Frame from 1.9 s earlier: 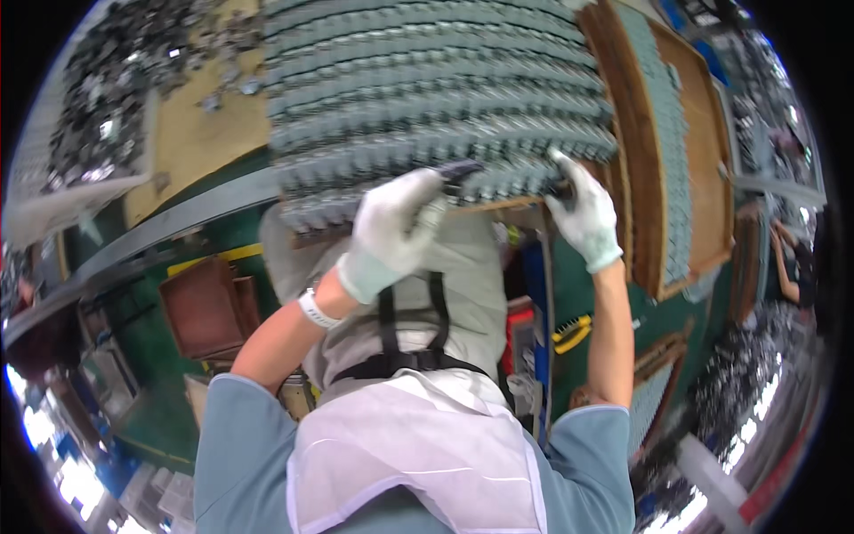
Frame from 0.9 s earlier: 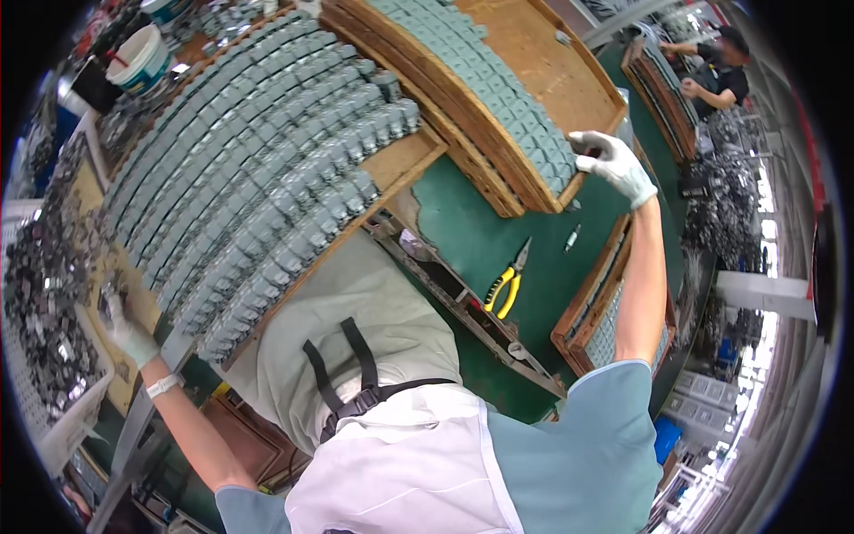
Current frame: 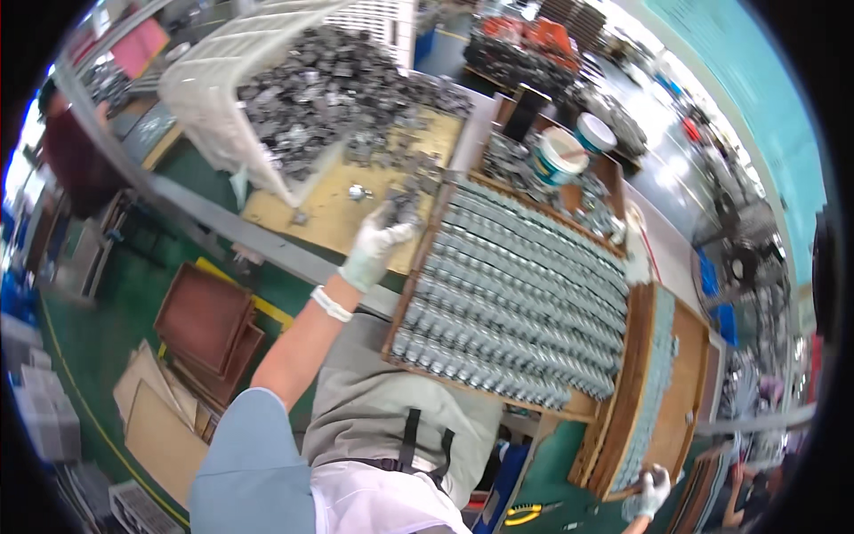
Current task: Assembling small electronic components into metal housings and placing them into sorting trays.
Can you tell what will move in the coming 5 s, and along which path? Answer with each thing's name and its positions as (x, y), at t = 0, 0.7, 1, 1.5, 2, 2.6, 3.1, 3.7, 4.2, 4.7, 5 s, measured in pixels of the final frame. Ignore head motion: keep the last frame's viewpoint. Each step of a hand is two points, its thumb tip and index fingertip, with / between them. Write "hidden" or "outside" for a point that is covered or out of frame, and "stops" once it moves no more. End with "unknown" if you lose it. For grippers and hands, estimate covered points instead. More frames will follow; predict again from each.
small metal housing: (399, 210) (513, 376) (508, 378) (504, 392) (581, 398) (571, 395) stops
grey plastic component: (646, 478) (534, 377) (523, 382) (516, 392) (590, 400) (574, 389) stops
small metal housing: hidden hidden hidden hidden hidden hidden (362, 197) (372, 196) (493, 372) (494, 386) (489, 377)
grey plastic component: hidden hidden hidden hidden hidden hidden (632, 467) (657, 466) (529, 392) (520, 390) (498, 383)
left hand: (405, 223)/(408, 204) (505, 373)/(508, 361) (497, 374)/(504, 362) (492, 387)/(500, 378) (495, 384)/(497, 379) (387, 190)/(389, 163) (370, 209)/(363, 184) (365, 197)/(374, 186) (487, 373)/(499, 354) (481, 379)/(490, 367) (486, 368)/(491, 361)
right hand: (649, 469)/(654, 463) (528, 389)/(534, 375) (518, 392)/(523, 389) (500, 410)/(512, 390) (565, 412)/(592, 393) (609, 431)/(625, 406) (630, 472)/(636, 460) (646, 469)/(656, 458) (529, 408)/(532, 381) (512, 403)/(518, 389) (491, 401)/(509, 379)

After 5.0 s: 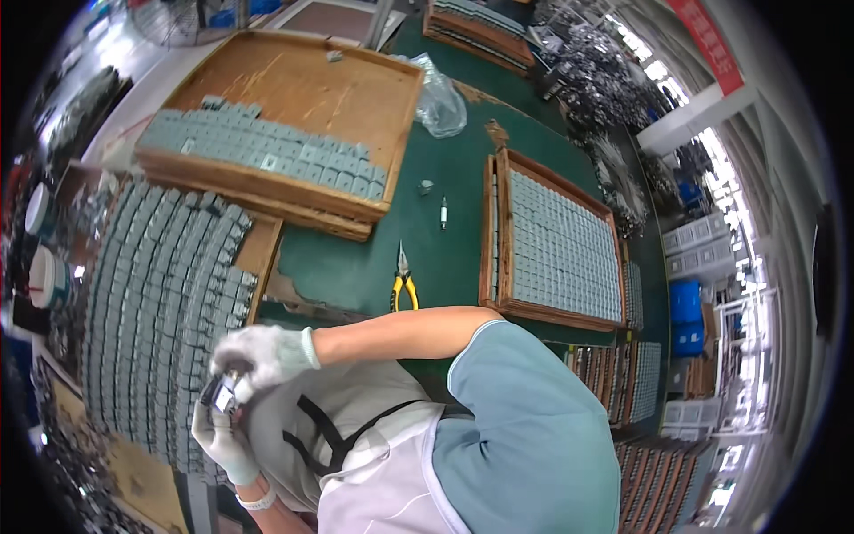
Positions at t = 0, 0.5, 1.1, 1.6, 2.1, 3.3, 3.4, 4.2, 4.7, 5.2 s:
small metal housing: (224, 395) (242, 357) (265, 253) hidden hidden hidden hidden hidden hidden hidden
grey plastic component: (231, 380) (248, 345) (259, 249) hidden hidden hidden hidden hidden hidden hidden
small metal housing: (133, 487) (133, 487) (133, 487) (134, 464) (137, 470) (225, 389) (226, 388) (230, 392) (233, 388) (253, 386)
grey plastic component: hidden hidden hidden hidden (386, 127) (207, 387) (215, 381) (225, 386) (230, 384) (249, 378)
left hand: (216, 401)/(214, 383) (235, 381)/(222, 372) (219, 421)/(217, 417) (142, 466)/(133, 463) (143, 472)/(129, 465) (226, 396)/(220, 378) (227, 397)/(220, 380) (230, 395)/(231, 385) (232, 393)/(236, 388) (251, 392)/(247, 379)
right hand: (245, 399)/(224, 370) (255, 380)/(229, 333) (281, 256)/(246, 236) (395, 119)/(387, 118) (381, 124)/(380, 117) (236, 376)/(221, 368) (243, 373)/(241, 364) (254, 377)/(236, 366) (256, 376)/(245, 366) (275, 388)/(261, 349)

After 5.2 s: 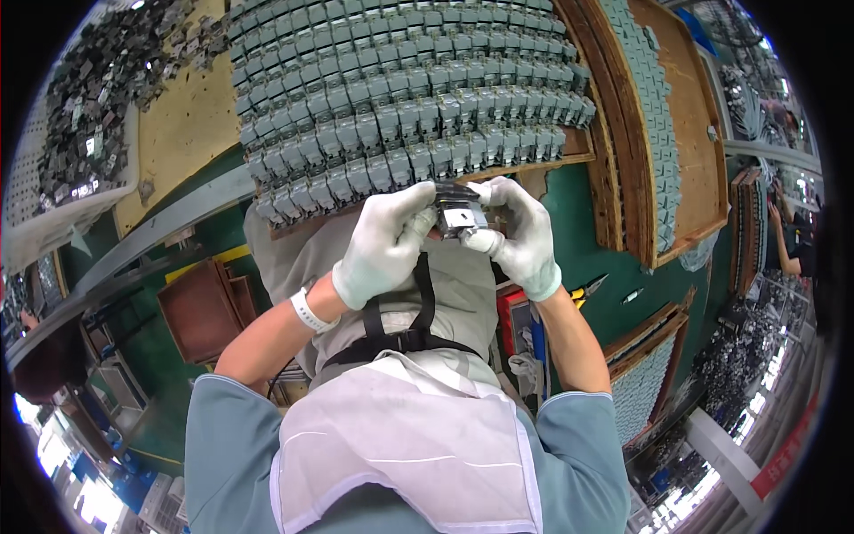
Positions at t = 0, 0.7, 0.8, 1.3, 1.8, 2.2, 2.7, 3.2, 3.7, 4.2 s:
small metal housing: (459, 219) (600, 138) (564, 144) stops
grey plastic component: (475, 214) (607, 134) (564, 136) stops
small metal housing: hidden hidden hidden hidden (201, 113) (208, 127) (333, 118) (420, 170) (427, 176) (448, 198)
grey plastic component: hidden hidden hidden hidden hidden (673, 199) (581, 149) (448, 157) (448, 173) (466, 194)
left hand: (433, 212)/(444, 200) (406, 163)/(410, 142) (377, 155)/(381, 141) (211, 61)/(213, 36) (201, 131)/(206, 108) (205, 144)/(204, 117) (331, 153)/(335, 97) (404, 173)/(407, 141) (397, 166)/(410, 158) (421, 194)/(437, 187)
right hand: (457, 239)/(482, 198) (583, 148)/(608, 116) (560, 157)/(564, 116) (653, 186)/(668, 154) (684, 218)/(685, 200) (674, 200)/(678, 182) (585, 158)/(581, 124) (455, 176)/(449, 145) (448, 193)/(451, 175) (449, 224)/(471, 191)

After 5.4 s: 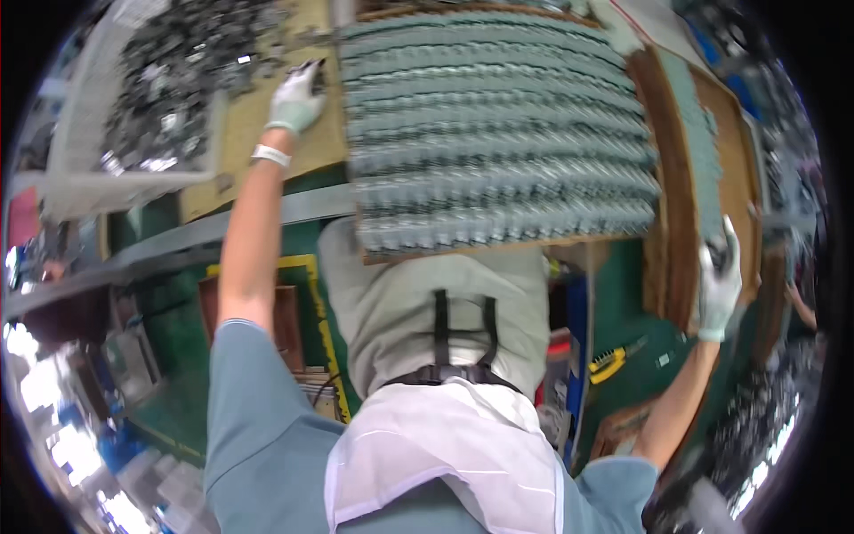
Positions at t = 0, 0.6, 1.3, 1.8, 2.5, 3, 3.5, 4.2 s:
small metal housing: (315, 77) (330, 114) (335, 109) (482, 178) (528, 227) (534, 229) (527, 228) (528, 247)
grey plastic component: hidden (718, 276) (727, 264) (660, 221) (551, 225) (553, 227) (544, 229) (543, 249)
left hand: (319, 82)/(316, 60) (317, 126)/(317, 106) (337, 122)/(331, 92) (461, 166)/(485, 148) (517, 221)/(526, 212) (518, 223)/(521, 203) (508, 226)/(516, 215) (514, 236)/(525, 232)
right hand: (706, 248)/(724, 219) (712, 263)/(711, 254) (721, 259)/(723, 250) (670, 231)/(667, 213) (549, 233)/(553, 222) (552, 239)/(557, 226) (544, 246)/(551, 235) (540, 267)/(546, 254)

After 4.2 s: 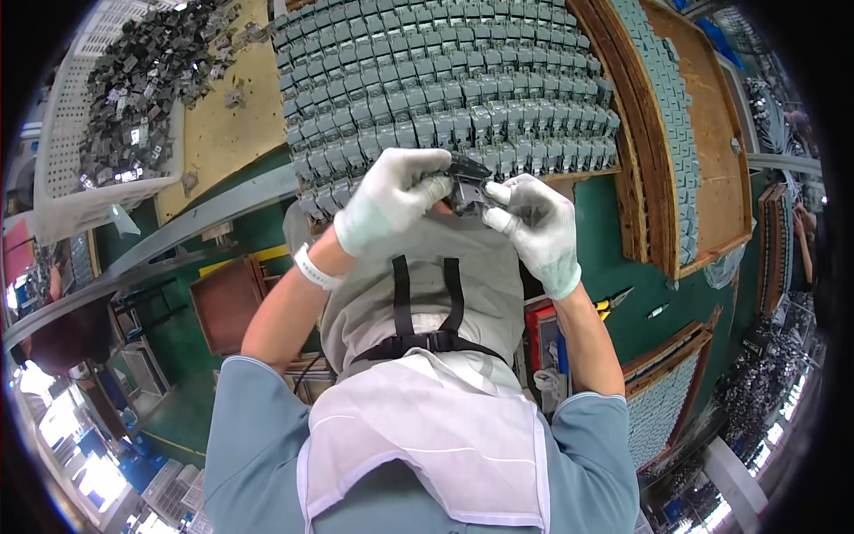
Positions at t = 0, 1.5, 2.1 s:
small metal housing: (468, 195) (616, 161) (614, 163)
grey plastic component: (486, 195) (617, 152) (615, 154)
left hand: (448, 184)/(462, 179) (371, 179)/(366, 177) (293, 79)/(291, 70)
right hand: (488, 215)/(493, 201) (614, 171)/(617, 131) (618, 179)/(631, 131)

